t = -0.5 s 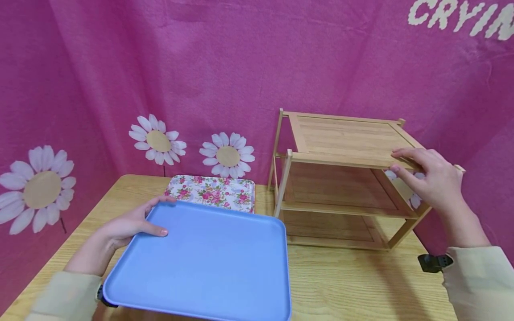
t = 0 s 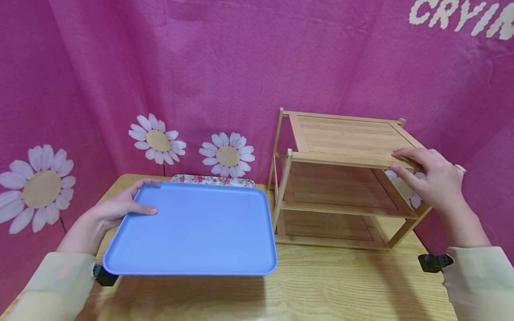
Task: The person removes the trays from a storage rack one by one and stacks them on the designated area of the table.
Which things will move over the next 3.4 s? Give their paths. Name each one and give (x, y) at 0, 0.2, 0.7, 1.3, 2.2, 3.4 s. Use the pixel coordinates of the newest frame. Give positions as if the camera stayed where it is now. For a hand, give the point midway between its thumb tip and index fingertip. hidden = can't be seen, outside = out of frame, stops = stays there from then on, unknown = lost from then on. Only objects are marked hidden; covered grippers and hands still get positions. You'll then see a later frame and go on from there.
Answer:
blue plastic tray: (195, 226) (200, 219) (205, 212) (206, 205) (203, 204) (209, 200)
left hand: (167, 195) (170, 192) (174, 192) (173, 192) (171, 202) (181, 196)

